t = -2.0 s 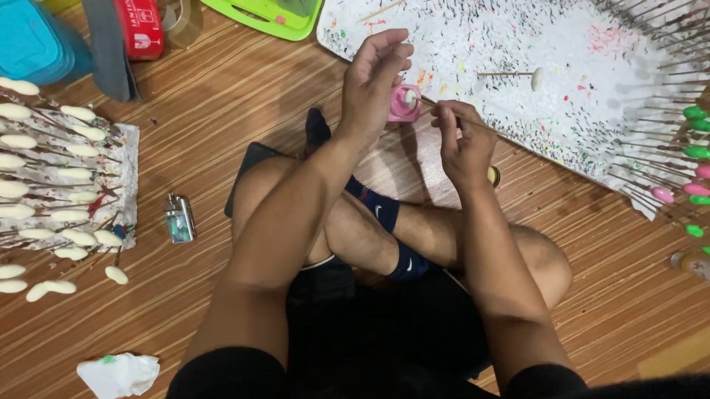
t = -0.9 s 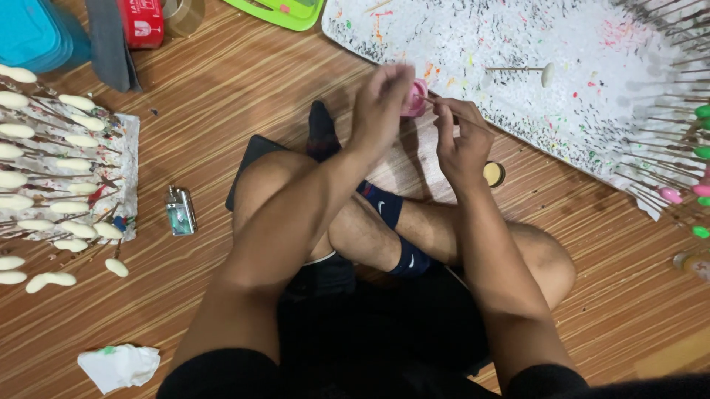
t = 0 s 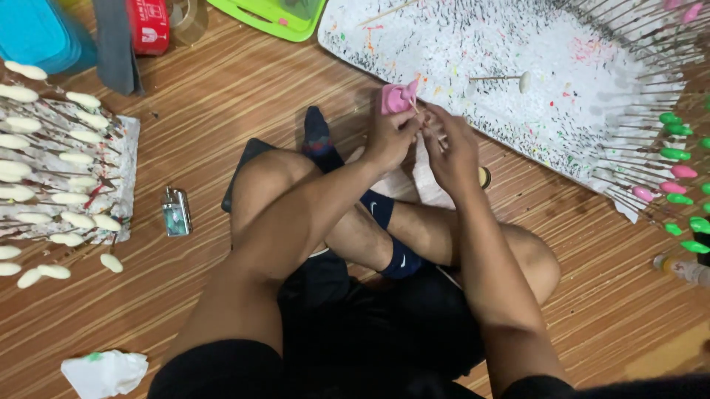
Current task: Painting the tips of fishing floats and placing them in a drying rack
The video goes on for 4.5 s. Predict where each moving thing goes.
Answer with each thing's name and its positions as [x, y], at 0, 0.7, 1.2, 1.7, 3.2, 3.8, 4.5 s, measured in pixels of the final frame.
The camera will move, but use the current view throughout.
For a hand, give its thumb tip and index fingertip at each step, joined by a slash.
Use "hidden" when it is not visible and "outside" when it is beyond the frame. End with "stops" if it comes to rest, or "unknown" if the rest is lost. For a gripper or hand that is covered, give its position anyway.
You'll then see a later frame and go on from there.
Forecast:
pink-painted fishing float on a stick: [413, 92] [405, 97] [406, 101] [410, 105] stops
left hand: [422, 118]/[426, 120] [382, 118]/[387, 73] [381, 117]/[387, 94] [386, 122]/[387, 93] [388, 120]/[393, 99] stops
right hand: [423, 130]/[426, 105] [419, 125]/[415, 105] [421, 128]/[417, 109] [424, 130]/[419, 110] stops

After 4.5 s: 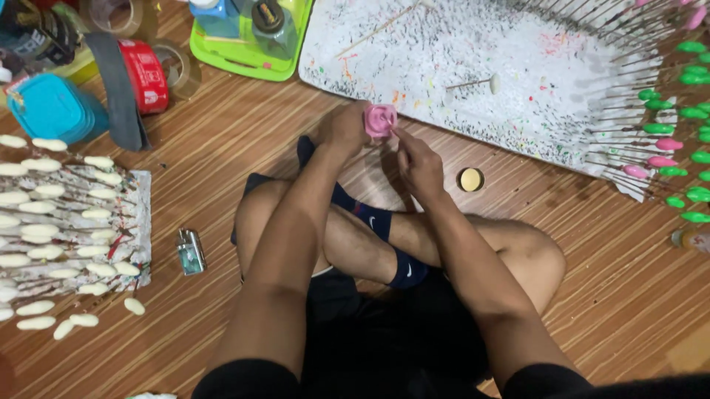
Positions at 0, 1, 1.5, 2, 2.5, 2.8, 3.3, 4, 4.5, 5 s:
pink-painted fishing float on a stick: [387, 122] [391, 123] [386, 126] [389, 127] [387, 127] [389, 127] [422, 93] [391, 65] [379, 31] [387, 35]
white fishing float on a stick: [476, 83] [476, 83] [476, 83] [476, 83] [476, 83] [476, 83] [476, 83] [484, 75] [430, 116] [417, 119]
left hand: [369, 138]/[371, 120] [368, 138]/[369, 123] [370, 140]/[373, 120] [371, 142]/[370, 113] [371, 143]/[371, 119] [375, 144]/[365, 119] [412, 116]/[417, 115] [379, 96]/[392, 100] [362, 67]/[373, 65] [370, 70]/[382, 62]
right hand: [401, 146]/[394, 129] [406, 145]/[401, 128] [396, 153]/[394, 132] [402, 150]/[396, 132] [399, 152]/[395, 135] [400, 154]/[395, 134] [434, 123]/[447, 117] [476, 70]/[472, 72] [412, 114]/[406, 115] [401, 116]/[398, 118]

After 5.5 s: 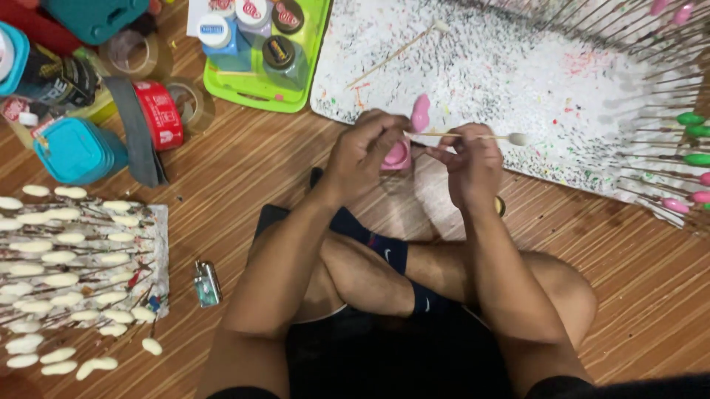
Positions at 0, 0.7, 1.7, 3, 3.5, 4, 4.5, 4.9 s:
pink-painted fishing float on a stick: [419, 114] [441, 151] [414, 110] [440, 160] [440, 162] [413, 121] [411, 114] [437, 153]
white fishing float on a stick: [475, 136] [531, 164] [479, 147] [528, 173] [525, 173] [483, 150] [431, 161] [536, 158]
left hand: [397, 130]/[413, 128] [420, 157]/[433, 158] [399, 130]/[410, 130] [425, 164]/[439, 165] [425, 165]/[439, 166] [400, 134]/[415, 131] [398, 131]/[408, 124] [418, 158]/[433, 156]
right hand: [471, 129]/[465, 132] [527, 158]/[509, 157] [458, 138]/[448, 141] [523, 171]/[507, 169] [515, 170]/[502, 168] [467, 141]/[459, 142] [415, 159]/[415, 158] [538, 152]/[521, 147]

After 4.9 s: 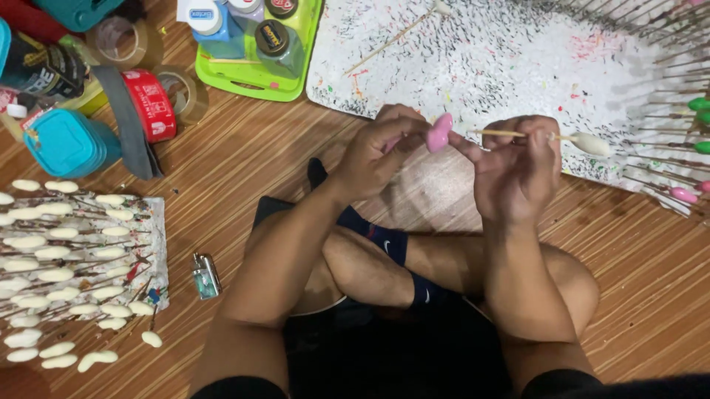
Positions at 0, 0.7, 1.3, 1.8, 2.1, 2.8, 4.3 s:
pink-painted fishing float on a stick: [439, 134] [446, 150] [426, 120] [411, 92] [417, 104] [445, 157] [388, 71]
white fishing float on a stick: [544, 136] [538, 155] [510, 135] [443, 144] [469, 138] [529, 146] [538, 114]
left hand: [420, 140]/[435, 138] [430, 152]/[443, 151] [411, 131]/[425, 125] [401, 112]/[413, 105] [404, 122]/[417, 113] [433, 160]/[444, 161] [381, 104]/[397, 86]
right hand: [546, 129]/[528, 126] [538, 149]/[520, 145] [506, 123]/[499, 127] [426, 143]/[424, 142] [454, 135]/[445, 135] [530, 144]/[514, 142] [524, 109]/[517, 113]

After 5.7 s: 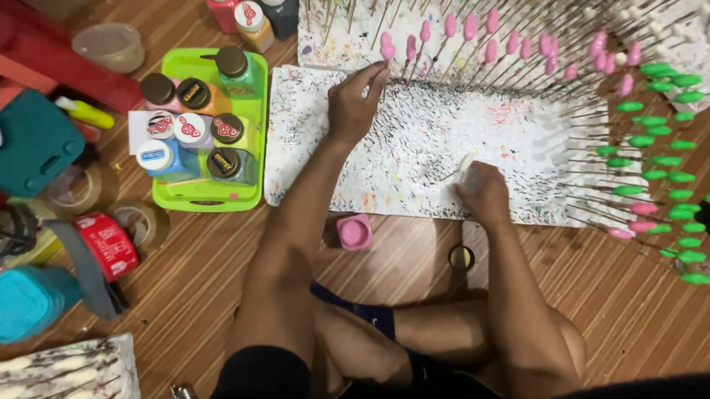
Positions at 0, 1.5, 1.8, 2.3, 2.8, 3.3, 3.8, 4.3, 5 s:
pink-painted fishing float on a stick: [386, 48] [399, 41] [400, 44] [401, 45] [403, 48] [400, 42] [406, 49] stops
white fishing float on a stick: [459, 168] [465, 174] [465, 175] [466, 175] [466, 174] [464, 174] [471, 177] stops
left hand: [386, 76]/[384, 64] [396, 70]/[396, 58] [396, 72]/[395, 61] [396, 73]/[397, 61] [397, 75]/[399, 65] [397, 71]/[394, 60] [382, 154]/[370, 133] [364, 182]/[349, 155] [348, 188]/[335, 167]
right hand: [457, 188]/[475, 166] [469, 200]/[474, 175] [470, 200]/[475, 174] [471, 200]/[477, 175] [471, 199]/[478, 171] [471, 198]/[475, 169] [467, 200]/[473, 176] [491, 208]/[494, 184] [492, 217]/[502, 198]

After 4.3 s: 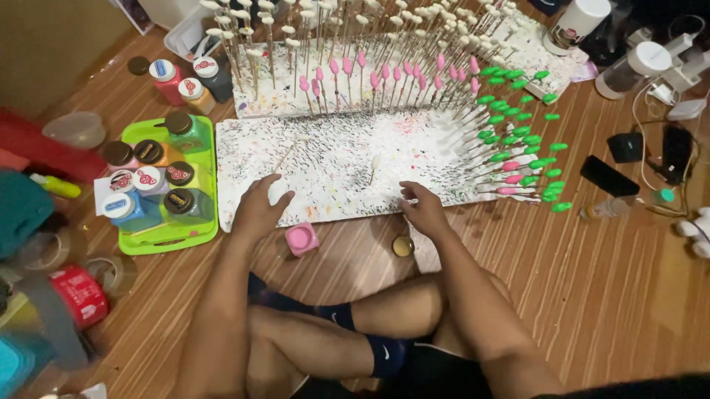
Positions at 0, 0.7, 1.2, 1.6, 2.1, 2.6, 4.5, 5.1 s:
left hand: [291, 192]/[279, 176] [282, 204]/[270, 190] [293, 195]/[282, 181] [303, 197]/[294, 182] [311, 195]/[302, 179] [305, 189]/[294, 175] [256, 90]/[230, 76] [257, 91]/[233, 78]
right hand: [404, 204]/[401, 185] [408, 212]/[412, 196] [413, 213]/[416, 200] [405, 215]/[406, 204] [408, 214]/[406, 205] [398, 218]/[399, 210] unknown

